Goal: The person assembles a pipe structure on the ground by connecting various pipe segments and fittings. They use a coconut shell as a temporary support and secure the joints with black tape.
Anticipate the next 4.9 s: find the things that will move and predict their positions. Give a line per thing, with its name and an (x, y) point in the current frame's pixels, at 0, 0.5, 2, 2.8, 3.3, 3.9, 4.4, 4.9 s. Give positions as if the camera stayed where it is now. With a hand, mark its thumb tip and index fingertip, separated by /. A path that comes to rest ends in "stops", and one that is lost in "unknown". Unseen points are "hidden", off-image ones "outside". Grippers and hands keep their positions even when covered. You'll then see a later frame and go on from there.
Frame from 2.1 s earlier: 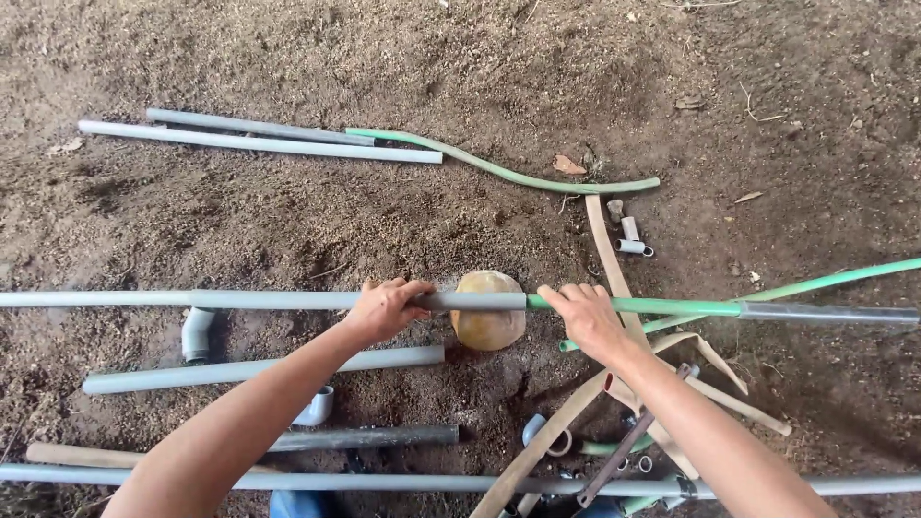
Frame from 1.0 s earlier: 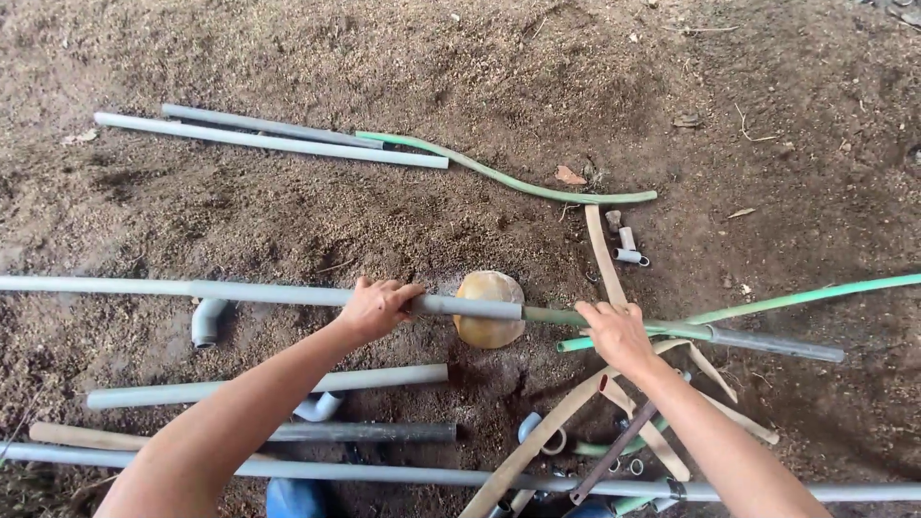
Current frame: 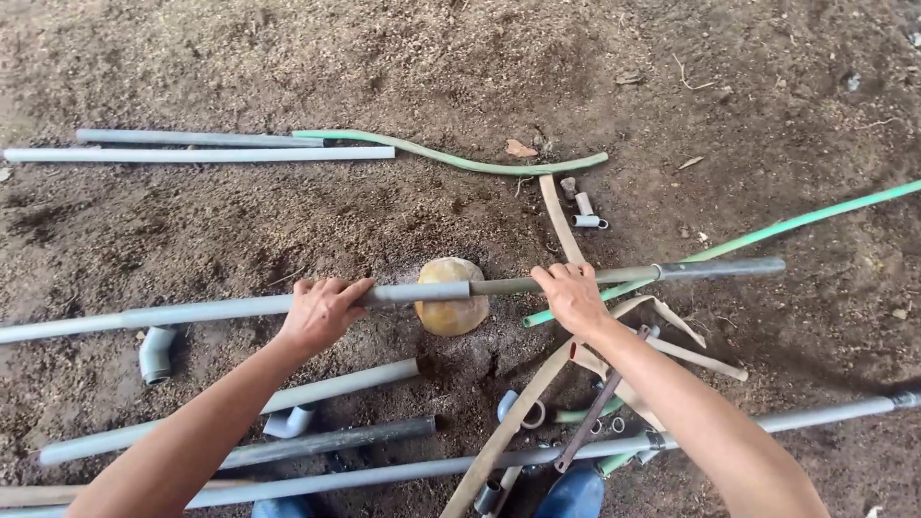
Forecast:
long light gray PVC pipe: (187, 311) (189, 314) (164, 313) stops
green hose with gray pipe end: (629, 273) (620, 268) (629, 344) stops
roll of black tape: hidden hidden hidden (539, 324) (432, 295) (433, 337) (462, 365) (467, 372)
left hand: (364, 311)/(370, 281) (363, 307)/(371, 275) (402, 458)/(410, 397) (499, 412)/(479, 350) (425, 295)/(411, 290) (445, 317)/(445, 298) (454, 340)/(462, 318) (465, 355)/(474, 332)
right hand: (547, 288)/(537, 278) (548, 284)/(534, 267) (523, 414)/(536, 393) (540, 356)/(565, 316) (451, 338)/(441, 303) (471, 348)/(436, 323) (485, 322)/(478, 314) (517, 288)/(508, 287)

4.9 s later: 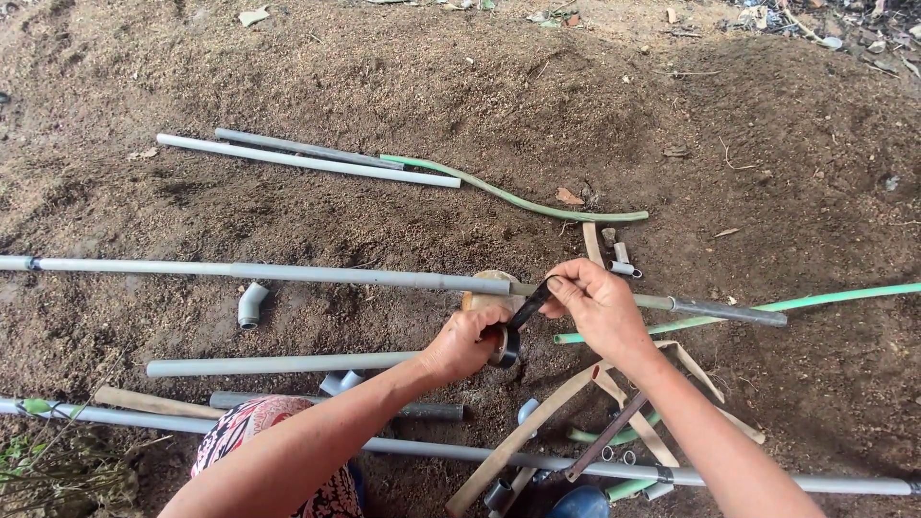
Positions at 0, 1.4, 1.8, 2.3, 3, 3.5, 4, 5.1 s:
long light gray PVC pipe: (266, 272) (266, 272) (266, 272) (266, 272) (264, 279) (241, 289) (217, 310) (236, 305)
green hose with gray pipe end: (649, 301) (649, 301) (649, 301) (649, 301) (638, 300) (657, 308) (675, 348) (666, 336)
roll of black tape: (504, 345) (503, 348) (507, 342) (479, 375) (457, 364) (447, 368) (481, 373) (467, 419)
left hand: (502, 339)/(512, 322) (534, 378)/(516, 329) (530, 363)/(519, 319) (506, 326)/(502, 322) (462, 334)/(459, 340) (460, 329)/(458, 338) (484, 331)/(484, 335) (478, 374)/(476, 366)
right hand: (555, 277)/(548, 277) (582, 257)/(579, 262) (542, 290)/(537, 288) (511, 313)/(505, 310) (509, 315)/(503, 290) (505, 317)/(490, 300) (490, 342)/(484, 318) (501, 333)/(484, 319)

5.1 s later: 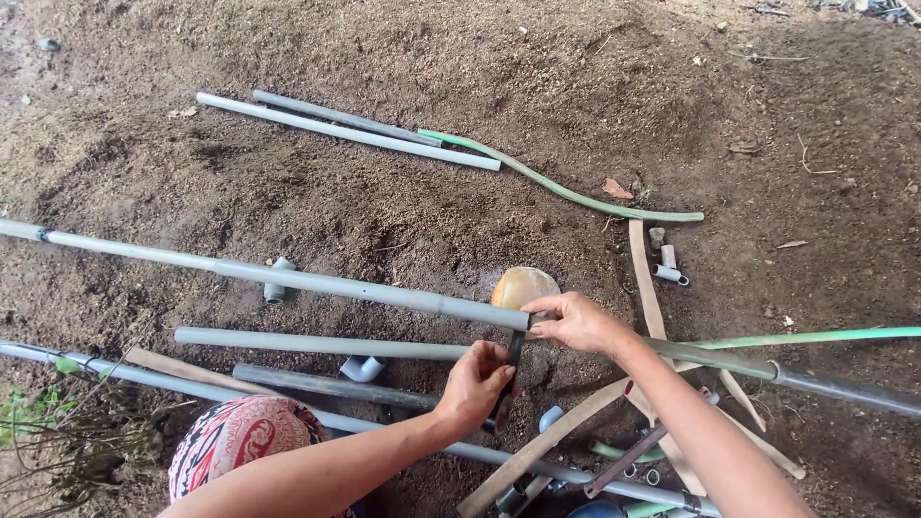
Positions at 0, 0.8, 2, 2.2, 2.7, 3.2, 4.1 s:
long light gray PVC pipe: (266, 275) (257, 288) (258, 293) (254, 295) (249, 293) (235, 296) (242, 304)
green hose with gray pipe end: (727, 361) (705, 376) (714, 382) (714, 387) (732, 404) (742, 421) (740, 420)
roll of black tape: (492, 417) (512, 291) (512, 301) (513, 307) (501, 376) (503, 371) (502, 386)
left hand: (507, 372)/(505, 363) (539, 293)/(531, 293) (524, 268)/(510, 298) (525, 276)/(510, 304) (511, 330)/(501, 330) (497, 368)/(486, 314) (508, 373)/(514, 363)
right hand: (535, 330)/(517, 312) (524, 356)/(523, 341) (518, 357)/(516, 349) (518, 361)/(516, 355) (522, 369)/(518, 351) (512, 364)/(512, 346) (515, 364)/(512, 352)

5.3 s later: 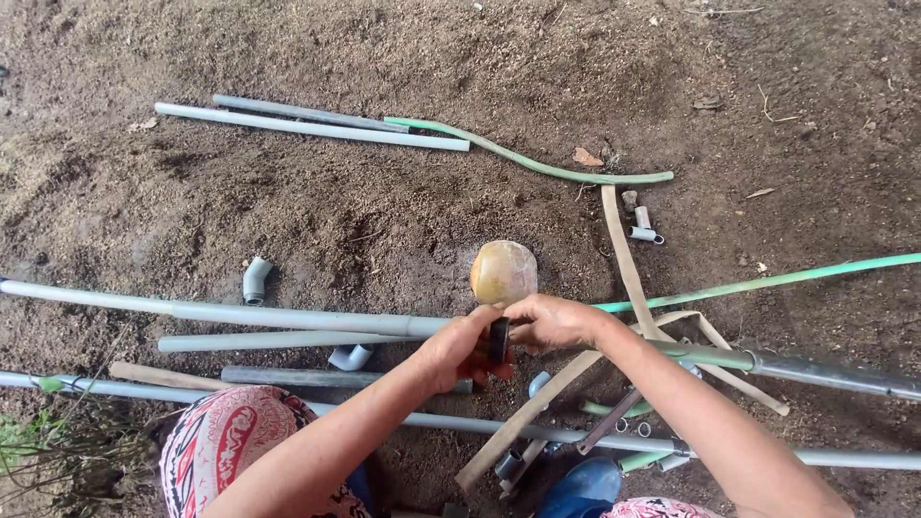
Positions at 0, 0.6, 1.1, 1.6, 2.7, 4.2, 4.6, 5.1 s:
green hose with gray pipe end: (712, 355) (708, 350) (707, 358) (710, 354) (719, 353) (711, 349) (719, 338) (719, 341)
roll of black tape: (498, 341) (500, 312) (493, 307) (493, 288) hidden (535, 307) (521, 268) (506, 296)
left hand: (505, 305)/(504, 337) (492, 269)/(495, 331) (509, 333)/(489, 318) (503, 281)/(492, 293) (482, 387)/(463, 367) (535, 337)/(529, 328) (524, 272)/(521, 270) (512, 284)/(503, 293)
right hand: (510, 339)/(497, 339) (504, 339)/(506, 341) (501, 341)/(508, 342) (504, 346)/(507, 339) (502, 357)/(497, 334) (512, 335)/(501, 333) (515, 340)/(522, 333) (518, 340)/(506, 320)

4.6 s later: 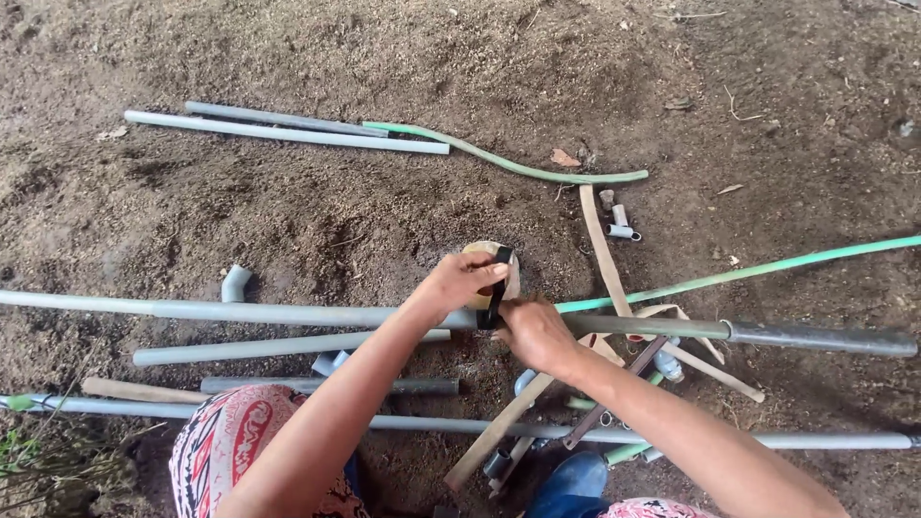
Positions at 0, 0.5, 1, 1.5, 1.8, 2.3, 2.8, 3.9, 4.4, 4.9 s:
green hose with gray pipe end: (694, 328) (693, 331) (688, 342) (687, 344) (682, 331) (688, 348) (685, 338) (687, 353) (685, 342) (686, 343)
roll of black tape: (502, 265) (488, 293) (485, 326) (482, 360) (517, 382) (509, 290) (487, 291) (469, 334) (474, 350) (474, 348)
left hand: (505, 269)/(502, 267) (494, 282)/(485, 290) (489, 372)/(464, 349) (497, 369)/(487, 362) (526, 412)/(523, 403) (522, 304)/(504, 318) (490, 276)/(480, 283) (484, 348)/(475, 324) (490, 357)/(470, 351) (496, 349)/(488, 345)
right hand: (498, 337)/(505, 329) (501, 336)/(489, 317) (499, 346)/(487, 330) (511, 351)/(494, 344) (507, 342)/(491, 326) (507, 348)/(509, 331) (500, 336)/(492, 314) (492, 355)/(485, 333) stops

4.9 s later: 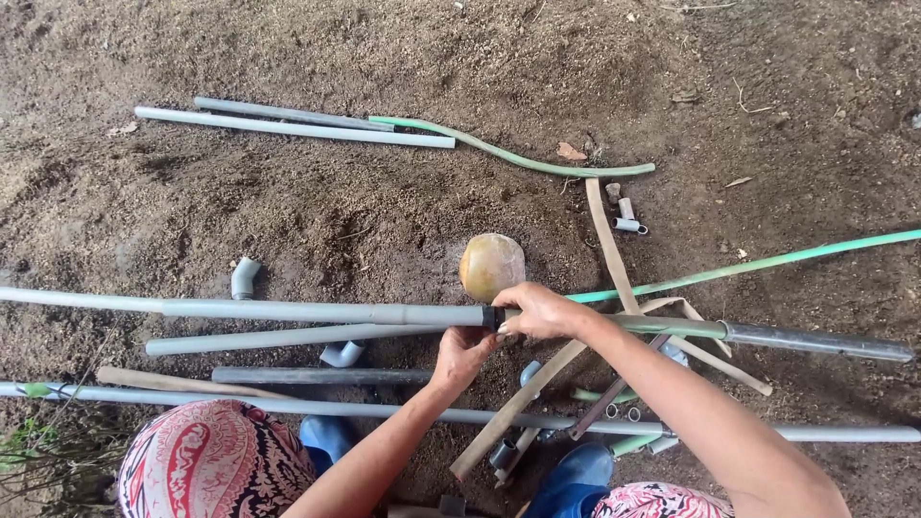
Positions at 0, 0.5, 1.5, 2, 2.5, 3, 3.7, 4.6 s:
green hose with gray pipe end: (694, 327) (694, 328) (689, 329) (690, 337) (688, 333) (692, 342) (699, 360) (687, 369)
roll of black tape: (482, 335) (481, 336) (492, 358) (483, 312) (490, 258) (487, 290) (470, 339) (478, 352)
left hand: (504, 336)/(496, 333) (498, 336)/(484, 321) (505, 369)/(494, 375) (502, 326)/(487, 340) (498, 240)/(481, 255) (497, 271)/(470, 281) (485, 346)/(479, 314) (492, 357)/(492, 362)
right hand: (502, 335)/(494, 318) (500, 336)/(493, 322) (503, 332)/(494, 314) (504, 333)/(493, 316) (504, 330)/(494, 316) (505, 327)/(487, 303) (488, 351)/(485, 330) (490, 350)/(486, 330)

